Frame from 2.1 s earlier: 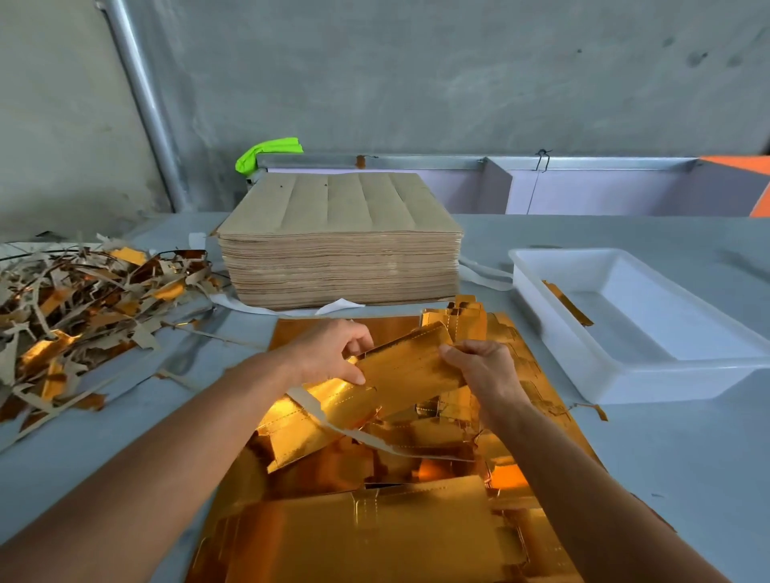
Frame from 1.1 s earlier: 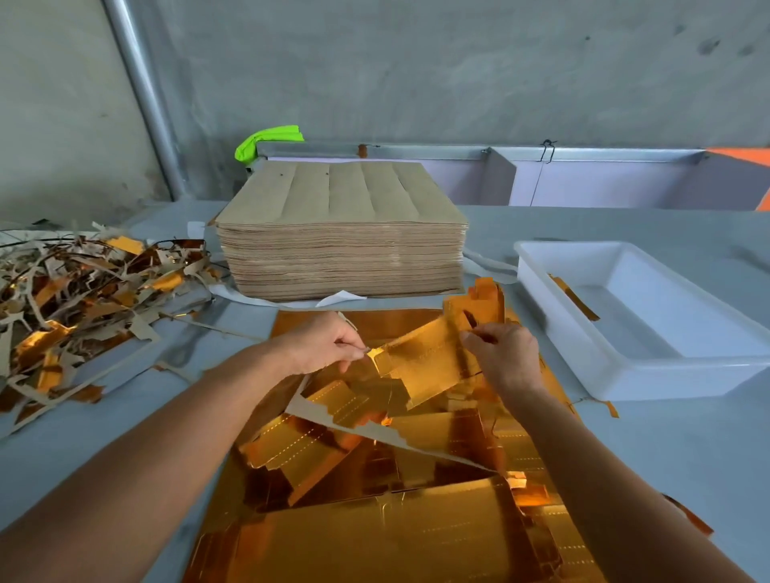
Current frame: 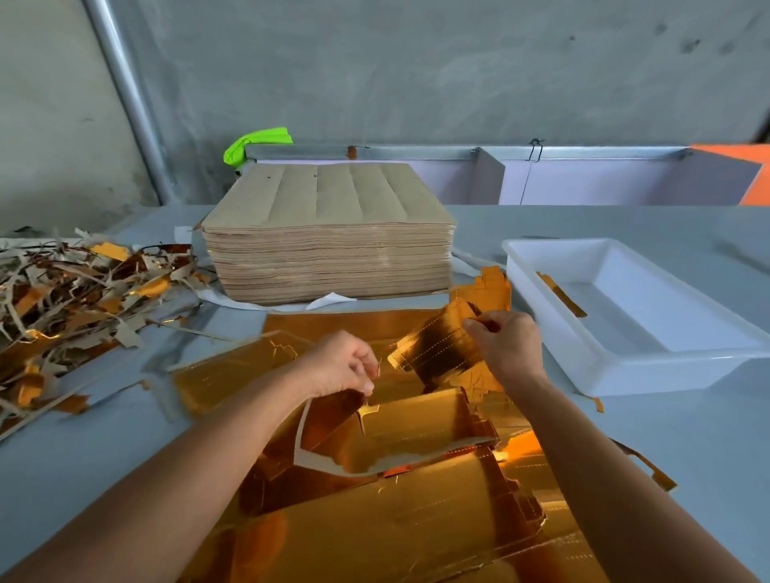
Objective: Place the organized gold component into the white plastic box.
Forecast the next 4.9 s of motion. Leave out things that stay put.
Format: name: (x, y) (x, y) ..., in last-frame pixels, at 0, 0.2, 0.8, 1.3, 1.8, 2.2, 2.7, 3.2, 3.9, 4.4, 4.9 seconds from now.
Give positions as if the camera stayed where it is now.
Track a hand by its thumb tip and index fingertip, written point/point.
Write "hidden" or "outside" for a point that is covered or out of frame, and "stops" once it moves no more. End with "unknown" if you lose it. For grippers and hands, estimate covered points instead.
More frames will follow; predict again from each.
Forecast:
bundle of gold die-cut pieces: (478, 315) (466, 318) (449, 325) (480, 329) (463, 337) (429, 348) (474, 329) (493, 330) (507, 346) (513, 334) (502, 324)
partly torn gold die-cut sheet: (349, 427) (345, 417) (340, 418) (340, 413) (353, 424) (350, 427) (348, 427) (353, 422) (351, 427) (353, 430) (357, 437)
long jagged cardboard waste strip: (373, 466) (375, 466) (345, 474) (431, 415) (401, 402) (405, 410) (397, 473) (403, 480) (400, 478) (409, 449) (412, 482)
left hand: (371, 391)/(381, 374) (400, 347)/(397, 327) (396, 349)/(387, 342) (452, 428)/(427, 380) (407, 397)/(417, 387) (388, 379)/(398, 370) (378, 386)/(338, 438) (368, 394)/(368, 375) (397, 421)/(394, 414) (378, 411)/(380, 410) (382, 390)/(388, 393)
right hand: (465, 316)/(466, 325) (451, 314)/(452, 327) (441, 322)/(455, 295) (486, 328)/(507, 262) (446, 351)/(438, 344) (419, 392)/(423, 403) (457, 361)/(457, 372) (470, 360)/(467, 374) (477, 359)/(474, 369) (490, 363)/(490, 374) (485, 359)/(484, 368)

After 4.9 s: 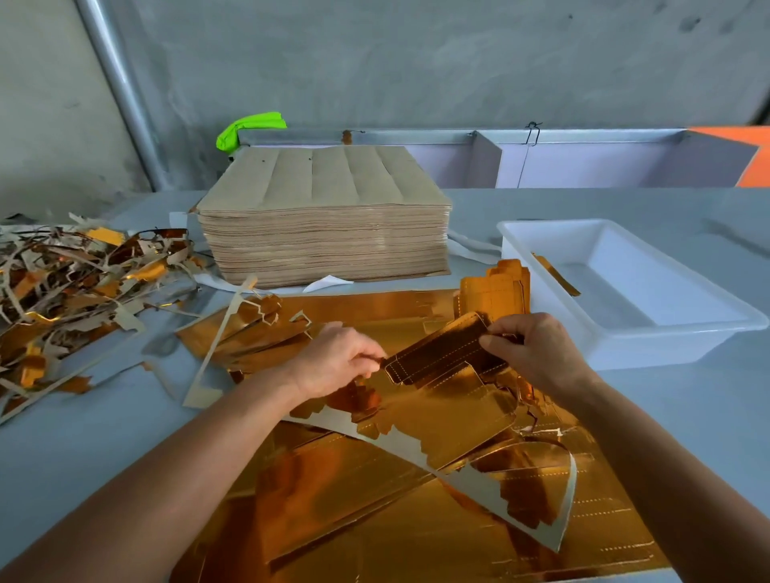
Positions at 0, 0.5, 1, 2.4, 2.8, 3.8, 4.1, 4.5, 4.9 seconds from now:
bundle of gold die-cut pieces: (496, 301) (512, 313) (539, 311) (495, 318) (525, 315) (466, 345) (458, 329) (483, 296) (517, 300)
partly torn gold die-cut sheet: (355, 409) (347, 410) (338, 408) (353, 406) stops
long jagged cardboard waste strip: (409, 451) (401, 470) (386, 468) (395, 463) (395, 463) (395, 463) (395, 463) (395, 463) (393, 454)
left hand: (379, 366)/(385, 370) (393, 385)/(390, 356) (351, 386)/(362, 375) (401, 304)/(408, 310) (391, 314)/(394, 314) (444, 318)/(458, 321) (443, 257)/(433, 241) (515, 390)/(459, 376) (499, 415)/(516, 448)
right hand: (479, 335)/(478, 343) (480, 334)/(476, 340) (520, 327)/(519, 333) (486, 317)/(489, 300) (512, 324)/(513, 301) (446, 299)/(431, 341) (451, 310)/(446, 314) (491, 274)/(479, 284) (530, 277)/(519, 291)

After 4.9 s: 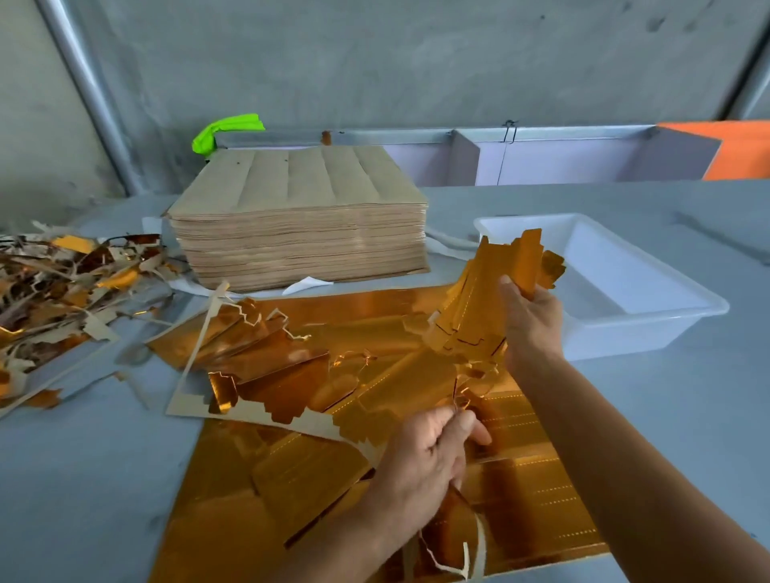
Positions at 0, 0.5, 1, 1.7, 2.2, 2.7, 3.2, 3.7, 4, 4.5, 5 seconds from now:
bundle of gold die-cut pieces: (491, 295) (496, 336) (484, 345) (476, 328) (428, 336) (459, 334) (472, 327) (439, 320) (431, 316) (432, 308) (425, 330)
partly torn gold die-cut sheet: (315, 403) (312, 399) (325, 401) (313, 402) (304, 416) (304, 414) (288, 423) stops
long jagged cardboard waste strip: (367, 451) (361, 464) (350, 461) (338, 502) (348, 505) (342, 513) (335, 531) stops
left hand: (472, 407)/(490, 439) (423, 388)/(412, 387) (425, 366)/(430, 352) (372, 332)/(365, 345) (377, 361)/(371, 351) (360, 379)/(367, 363) (372, 344)/(373, 341) (377, 319)/(390, 304) (381, 313)/(397, 301) (421, 307)/(416, 287) (424, 339)/(416, 322)
right hand: (502, 272)/(492, 285) (499, 309)/(537, 263) (482, 325)/(492, 316) (470, 318)/(461, 304) (431, 326)/(427, 317) (454, 319)/(463, 311) (468, 314)/(478, 307) (441, 313)/(455, 312) (430, 315)/(443, 317) (434, 300)/(438, 282) (433, 335)/(421, 318)

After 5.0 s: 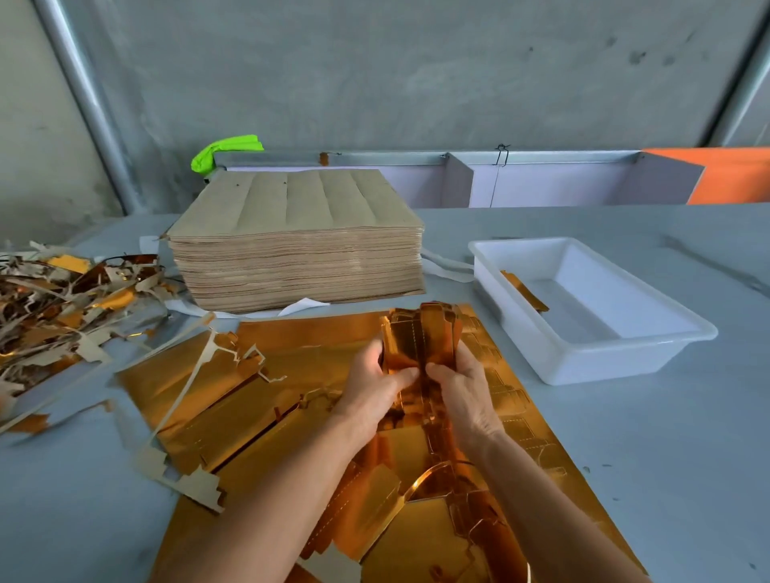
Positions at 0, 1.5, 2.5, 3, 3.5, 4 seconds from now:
bundle of gold die-cut pieces: (421, 355) (415, 350) (425, 342) (510, 271) (542, 256) (525, 283)
left hand: (420, 363)/(413, 346) (390, 343)/(390, 335) (404, 328)/(407, 326) (486, 272)/(491, 268) (520, 248)/(503, 237) (506, 279)/(501, 277)
right hand: (429, 359)/(417, 343) (438, 336)/(418, 341) (439, 336)/(443, 332) (529, 281)/(539, 268) (564, 273)/(566, 257) (551, 292)/(542, 286)

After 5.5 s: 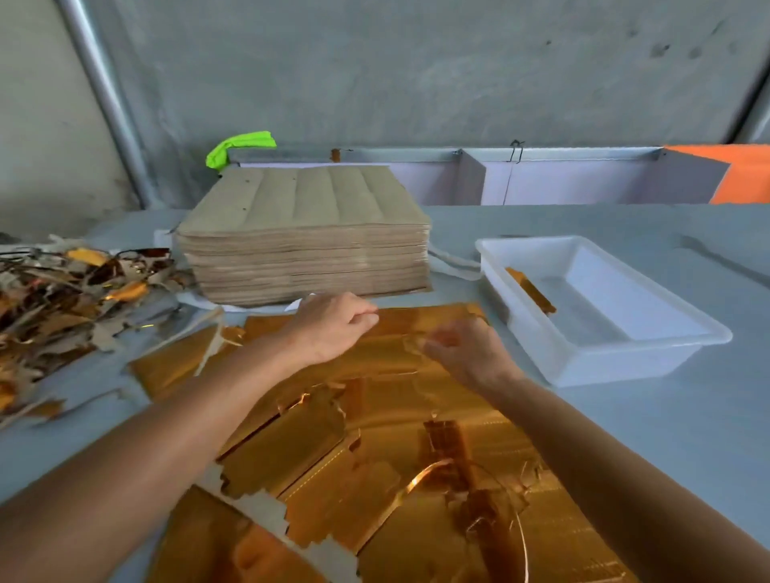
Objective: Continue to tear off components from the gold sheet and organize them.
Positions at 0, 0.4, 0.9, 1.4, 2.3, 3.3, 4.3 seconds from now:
partly torn gold die-cut sheet: (283, 445) (240, 485) (241, 484) (289, 468) (285, 450) (289, 445) (295, 462)
long jagged cardboard waste strip: (295, 535) (309, 553) (330, 462) (441, 463) (336, 336) (349, 313) hidden
small gold die-cut pieces: hidden hidden hidden hidden (274, 363) (297, 344) (322, 329)
left hand: (375, 310)/(379, 311) (233, 469)/(244, 413) (193, 354)/(192, 337) (213, 387)/(140, 371) (242, 335)/(231, 327) (350, 305)/(348, 282) (278, 267)/(287, 280)
right hand: (417, 337)/(419, 339) (245, 510)/(282, 477) (302, 457)/(305, 452) (436, 367)/(424, 376) (339, 319)/(341, 337) (327, 326)/(325, 329) (359, 320)/(351, 325)

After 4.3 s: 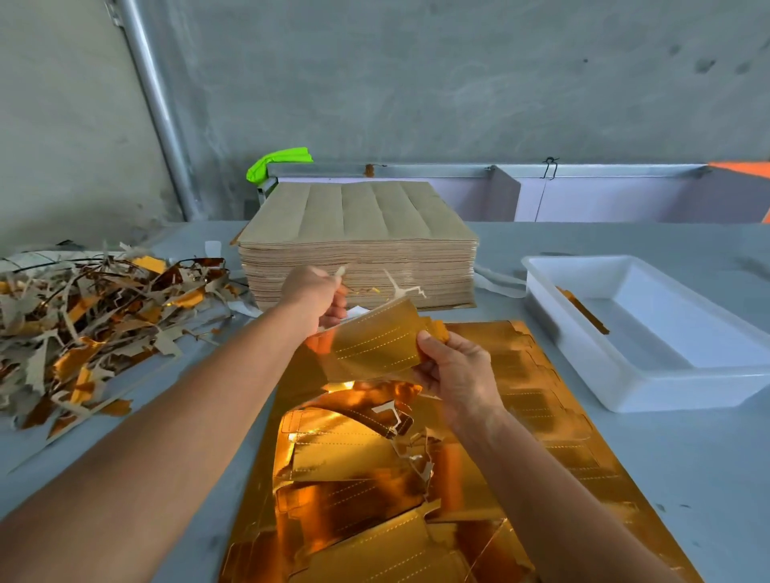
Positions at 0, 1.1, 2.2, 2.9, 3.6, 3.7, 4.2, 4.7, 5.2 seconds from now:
partly torn gold die-cut sheet: (355, 475) (369, 471) (363, 482) (371, 482) (385, 477) (386, 477) (379, 479) (384, 482) (375, 479)
small gold die-cut pieces: (383, 343) (441, 313) (467, 343) (399, 350) (401, 347) (402, 358) (402, 367) (448, 357) (422, 387)
left hand: (335, 280)/(344, 293) (361, 352)/(371, 347) (351, 343)/(358, 339) (350, 337)/(355, 337) (376, 357)/(375, 337) (381, 362)/(385, 343) (346, 313)/(361, 323) (347, 307)/(348, 328) (356, 369)/(361, 361)
right hand: (419, 335)/(411, 340) (466, 322)/(469, 322) (475, 339)/(484, 323) (430, 349)/(433, 342) (433, 369)/(433, 343) (422, 373)/(419, 364) (424, 359)/(424, 372) (463, 351)/(466, 361) (430, 373)/(428, 383)

